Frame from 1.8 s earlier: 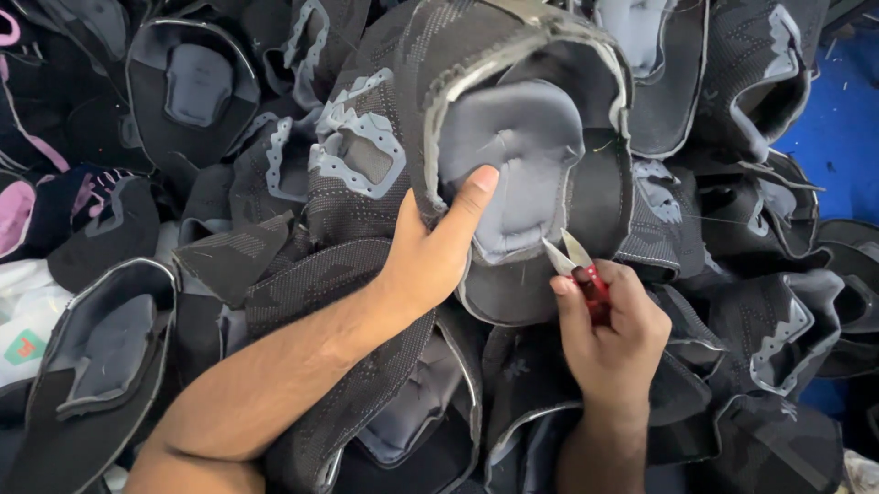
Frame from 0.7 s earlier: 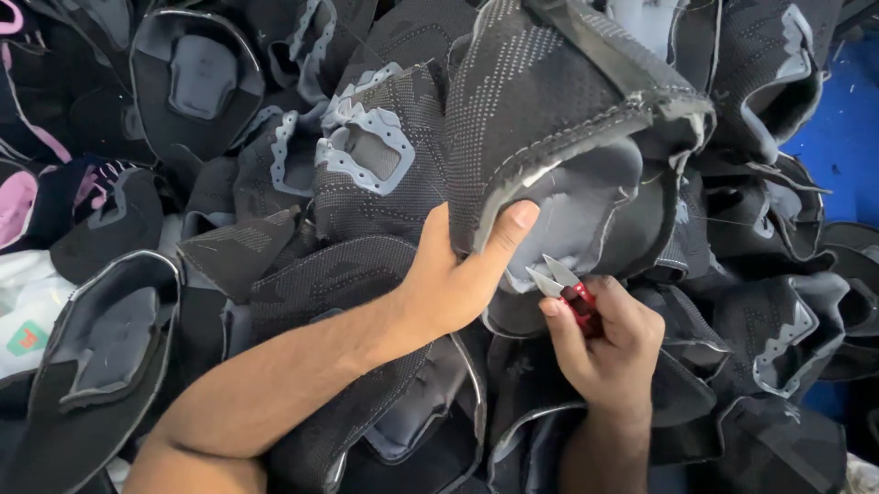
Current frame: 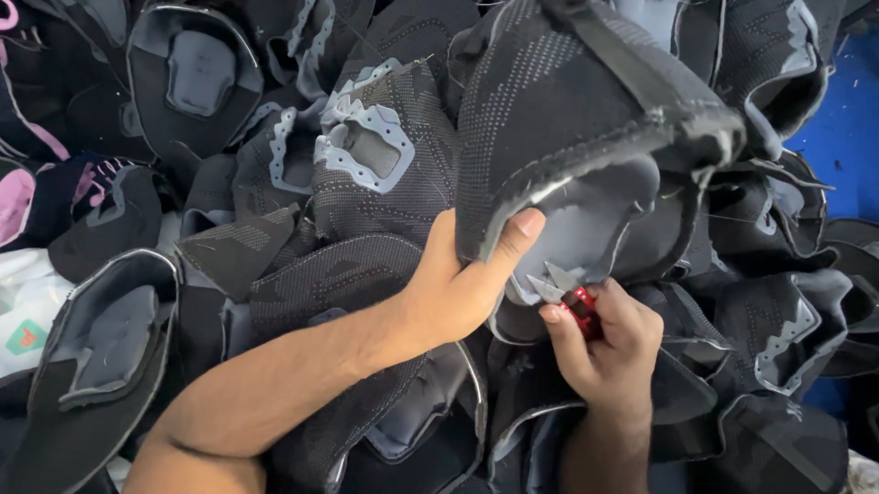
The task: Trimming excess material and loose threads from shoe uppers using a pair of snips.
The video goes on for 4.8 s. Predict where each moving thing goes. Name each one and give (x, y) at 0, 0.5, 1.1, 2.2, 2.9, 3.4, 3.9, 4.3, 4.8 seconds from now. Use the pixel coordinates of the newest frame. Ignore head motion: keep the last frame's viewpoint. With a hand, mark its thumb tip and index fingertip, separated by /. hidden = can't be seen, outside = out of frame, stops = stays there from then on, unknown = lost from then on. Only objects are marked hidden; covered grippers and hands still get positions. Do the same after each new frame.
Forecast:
red-handled thread snips: (573, 299) (689, 285) (657, 326) (603, 295) (609, 263) (586, 270) (712, 313) (822, 373) (622, 268)
black and grey knit shoe upper: (584, 158) (584, 206) (532, 208) (593, 230) (546, 219) (555, 218) (540, 236) (535, 233) (539, 224)
left hand: (530, 219)/(532, 245) (537, 227)/(560, 196) (499, 174)/(503, 151) (575, 285)/(572, 181) (527, 204)/(520, 145) (535, 211)/(531, 146) (524, 195)/(522, 151) (512, 185)/(512, 147) (514, 185)/(505, 140)
right hand: (555, 300)/(570, 299) (645, 271)/(653, 268) (659, 335)/(654, 294) (578, 281)/(593, 267) (587, 262)/(601, 271) (563, 274)/(586, 286) (729, 333)/(678, 309) (837, 405)/(751, 340) (613, 286)/(630, 266)

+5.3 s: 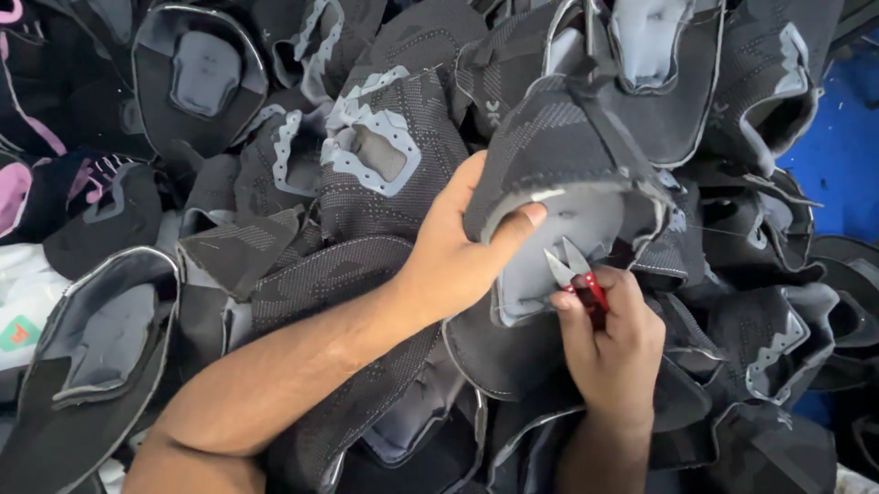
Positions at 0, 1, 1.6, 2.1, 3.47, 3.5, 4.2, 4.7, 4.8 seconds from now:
red-handled thread snips: (581, 280) (739, 341) (717, 322) (701, 309) (663, 391) (657, 417) (691, 354) (713, 313) (666, 301)
black and grey knit shoe upper: (556, 226) (558, 228) (541, 188) (535, 206) (522, 141) (517, 143) (604, 180) (519, 139) (478, 119)
left hand: (531, 214)/(527, 161) (524, 227)/(511, 158) (498, 191)/(478, 129) (472, 174)/(500, 133) (451, 161)/(512, 212) (450, 161)/(514, 204) (535, 248)/(568, 229) (522, 225)/(525, 183) (503, 207)/(494, 156)
right hand: (561, 287)/(587, 279) (673, 288)/(664, 293) (549, 333)/(582, 331) (662, 305)/(656, 299) (632, 331)/(657, 314) (616, 346)/(651, 329) (606, 304)/(609, 278) (735, 319)/(685, 288) (713, 312)/(674, 290)

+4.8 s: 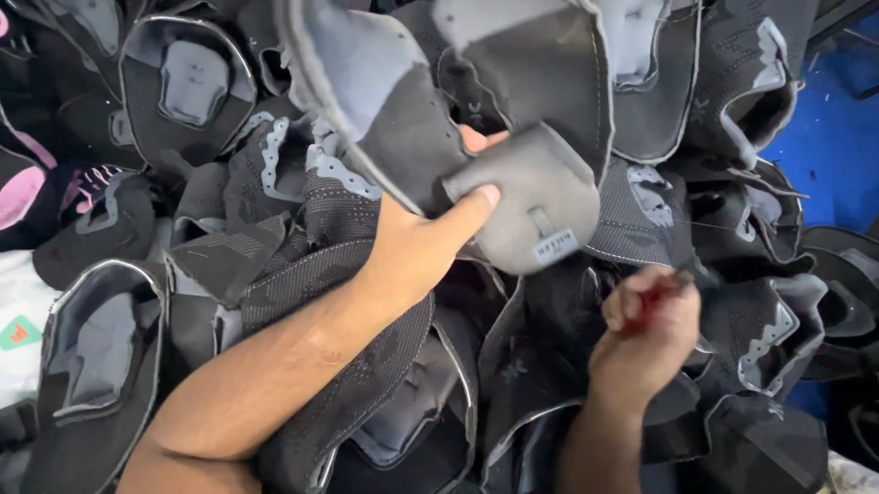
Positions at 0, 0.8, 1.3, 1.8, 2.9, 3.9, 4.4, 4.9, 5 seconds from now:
red-handled thread snips: (659, 295) (587, 278) (608, 276) (628, 274) (591, 275) (573, 281) (586, 282) (591, 282) (614, 293)
black and grey knit shoe upper: (467, 117) (453, 124) (492, 138) (542, 154) (541, 145) (548, 154) (551, 159) (581, 176) (570, 177)
left hand: (494, 204)/(484, 153) (494, 205)/(480, 157) (510, 219)/(498, 172) (530, 242)/(541, 193) (508, 239)/(510, 153) (512, 239)/(507, 152) (511, 246)/(512, 157) (525, 266)/(543, 179) (525, 264)/(540, 179)
right hand: (706, 305)/(667, 284) (564, 277)/(582, 271) (605, 291)/(593, 294) (616, 278)/(611, 285) (580, 277)/(606, 268) (549, 280)/(583, 263) (564, 280)/(589, 288) (570, 286)/(588, 304) (598, 292)/(600, 304)

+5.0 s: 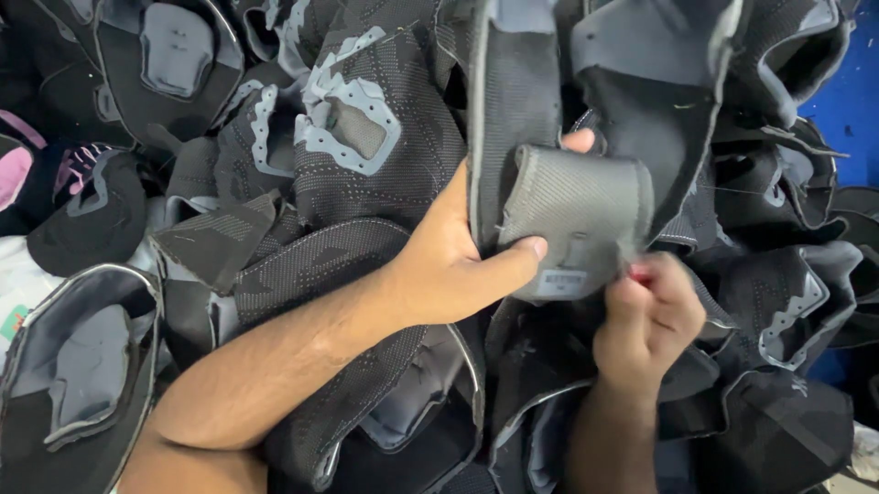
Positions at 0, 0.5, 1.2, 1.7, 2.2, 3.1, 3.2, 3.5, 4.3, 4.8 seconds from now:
red-handled thread snips: (633, 272) (598, 262) (750, 284) (759, 283) (756, 310) (684, 272) (665, 281) (678, 280) (718, 278) (794, 313)
black and grey knit shoe upper: (584, 144) (575, 135) (670, 169) (671, 147) (679, 150) (624, 155) (645, 156) (683, 301) (662, 128) (586, 303)
left hand: (531, 246)/(548, 148) (532, 242)/(524, 141) (567, 259)/(592, 186) (530, 188)/(500, 74) (527, 188)/(527, 178) (495, 215)/(578, 206) (495, 217)/(569, 236) (527, 259)/(589, 184) (517, 203)/(539, 183) (522, 264)/(551, 269)
right hand: (614, 271)/(617, 284) (579, 261)/(601, 277) (696, 265)/(681, 263) (710, 252)/(701, 235) (701, 272)/(701, 226) (618, 264)/(610, 252) (625, 256)/(617, 233) (614, 266)/(607, 248) (661, 256)/(661, 259) (756, 294)/(730, 240)

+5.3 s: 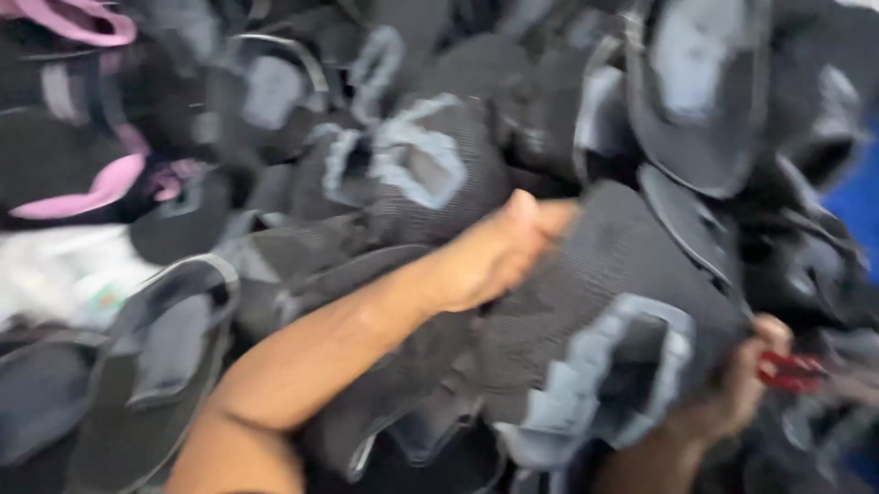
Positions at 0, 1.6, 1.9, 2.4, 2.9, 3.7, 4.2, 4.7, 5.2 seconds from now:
red-handled thread snips: (803, 373) hidden (771, 227) (777, 303) (643, 347) (643, 308) (643, 287) (616, 321) (628, 310)
black and grey knit shoe upper: (694, 82) (694, 82) (694, 82) (864, 171) (595, 205) (570, 136) (538, 133) (631, 182) (613, 177)
left hand: (565, 245)/(565, 238) (564, 181)/(565, 145) (553, 184)/(557, 153) (579, 225)/(589, 178) (589, 264)/(618, 225) (556, 230)/(569, 204) (507, 186)/(542, 163) (593, 316)/(605, 280) (571, 290)/(598, 266)

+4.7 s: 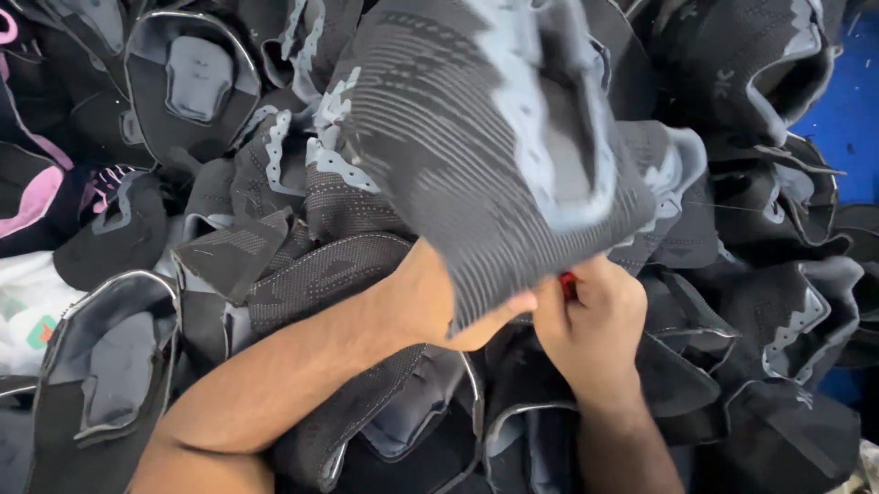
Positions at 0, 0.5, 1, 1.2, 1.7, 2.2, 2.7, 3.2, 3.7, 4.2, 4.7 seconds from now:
red-handled thread snips: (567, 283) (582, 267) (634, 281) (656, 287) (708, 245) (594, 244) (612, 244) (584, 261) (583, 263) (576, 265) (570, 267)
black and grey knit shoe upper: (501, 151) (486, 146) (655, 184) (627, 171) (597, 151) (537, 142) (549, 144) (559, 147) (545, 146) (556, 151) (526, 145)
left hand: (531, 288)/(543, 246) (506, 263)/(535, 231) (553, 322)/(583, 277) (550, 309)/(576, 256) (492, 201)/(523, 174) (488, 192)/(496, 158) (499, 208)/(509, 180) (517, 231)/(533, 217) (498, 212)/(516, 186) (505, 215)/(523, 194) (488, 212)/(503, 195)
right hand: (538, 266)/(554, 264) (554, 257)/(572, 268) (726, 258)/(665, 235) (760, 246)/(663, 203) (766, 253)/(699, 224) (568, 244)/(597, 241) (587, 253)/(590, 271) (560, 261)/(584, 267) (558, 265)/(581, 273) (612, 271)/(598, 277) (550, 266)/(574, 274)

